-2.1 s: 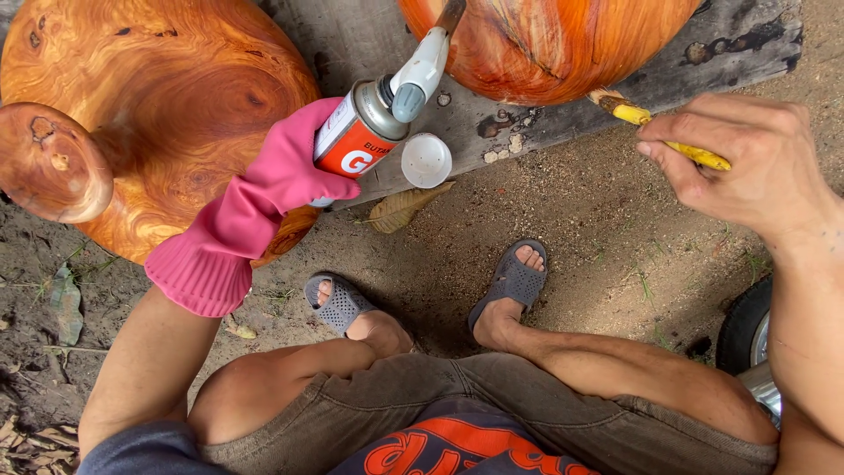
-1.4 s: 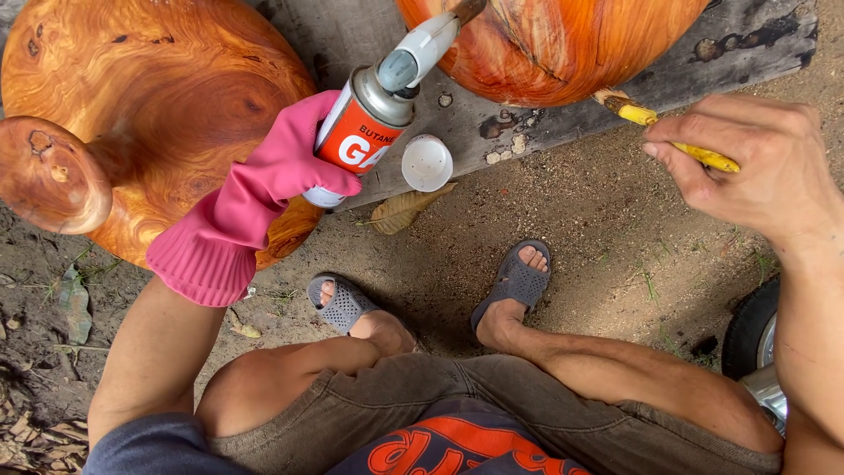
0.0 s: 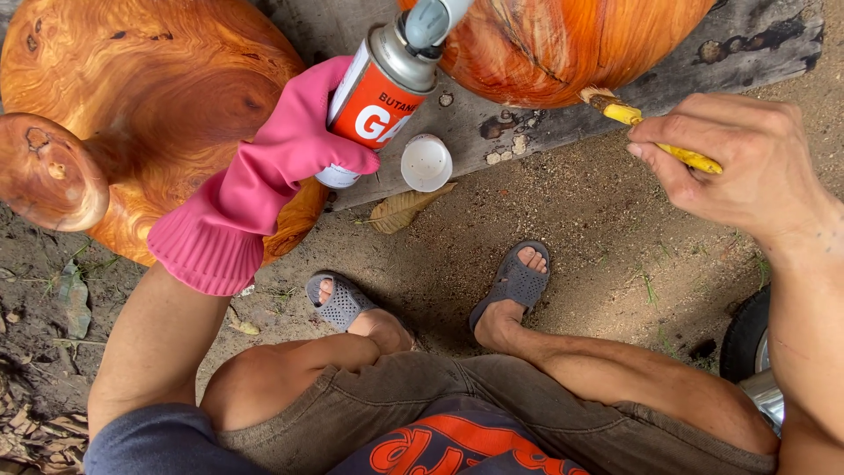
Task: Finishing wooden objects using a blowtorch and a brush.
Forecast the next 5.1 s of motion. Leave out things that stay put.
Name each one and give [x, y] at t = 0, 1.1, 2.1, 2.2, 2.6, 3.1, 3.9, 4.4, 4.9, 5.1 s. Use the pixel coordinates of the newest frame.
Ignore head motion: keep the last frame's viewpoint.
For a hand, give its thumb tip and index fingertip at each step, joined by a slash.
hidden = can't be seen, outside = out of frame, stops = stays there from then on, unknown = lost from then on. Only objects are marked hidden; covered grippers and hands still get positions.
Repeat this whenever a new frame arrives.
butane gas blowtorch: [380, 96] [323, 134] [248, 160] [246, 163] [249, 152] [246, 166] [248, 162] [247, 164] [248, 161] [241, 164]
yellow-handled paintbrush: [641, 124] [581, 62] [481, 2] outside [429, 186] [433, 163] [454, 57] [489, 83] [522, 108] [530, 114]
left hand: [372, 172]/[386, 81] [330, 205]/[340, 113] [268, 223]/[253, 133] [263, 225]/[248, 131] [270, 215]/[251, 122] [265, 224]/[248, 132] [268, 226]/[247, 133] [270, 229]/[249, 134] [268, 222]/[254, 134] [265, 222]/[248, 132]
right hand: [642, 146]/[641, 134] [574, 72]/[574, 60] outside [501, 24]/[475, 22] [433, 208]/[431, 197] [437, 183]/[435, 176] [464, 85]/[463, 81] unknown

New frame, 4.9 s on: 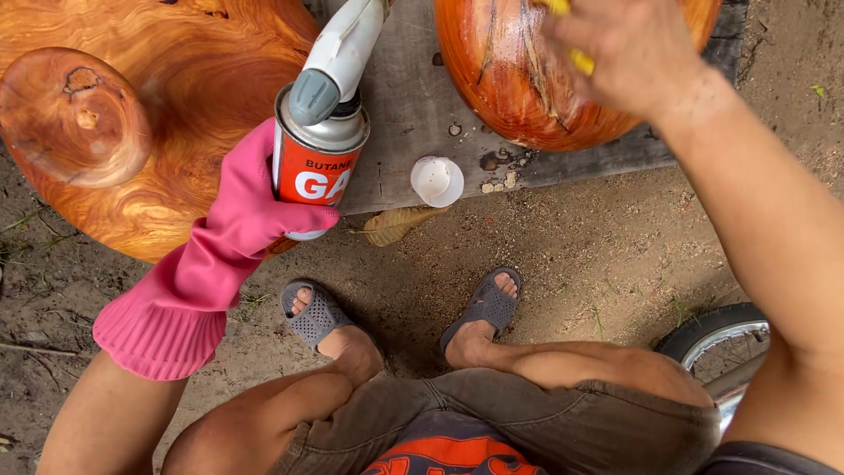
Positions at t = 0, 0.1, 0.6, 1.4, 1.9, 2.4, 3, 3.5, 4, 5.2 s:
butane gas blowtorch: [318, 158] [310, 160] [322, 157] [348, 158] [384, 161] [380, 115] [395, 159] [387, 114] [405, 99] [458, 186]
yellow-handled paintbrush: [550, 155] [555, 162] [530, 135] [491, 235] [461, 199] [437, 202] [441, 211] stops
left hand: [328, 222]/[326, 133] [323, 221]/[321, 130] [331, 220]/[331, 131] [350, 224]/[358, 140] [371, 225]/[389, 163] [375, 182]/[387, 112] [387, 216]/[406, 148] [381, 179]/[395, 116] [397, 166]/[413, 94] [429, 236]/[457, 166]

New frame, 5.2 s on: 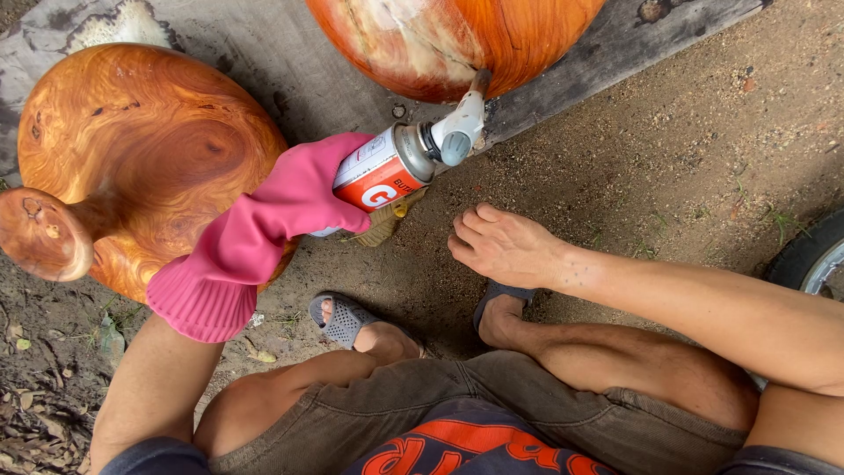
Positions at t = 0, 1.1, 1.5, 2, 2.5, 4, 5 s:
butane gas blowtorch: [382, 172] [320, 136] [362, 168] [263, 130] outside [338, 367] [354, 334]
left hand: [362, 229]/[381, 152] [324, 199]/[322, 117] [349, 225]/[363, 149] [290, 209]/[251, 107] outside [345, 397]/[324, 349] [374, 357]/[342, 317]
right hand: [474, 252]/[458, 234] [479, 252]/[459, 232] [483, 252]/[461, 231] [500, 241]/[484, 217] [462, 184]/[442, 149] [489, 191]/[506, 160] [521, 151]/[532, 139]

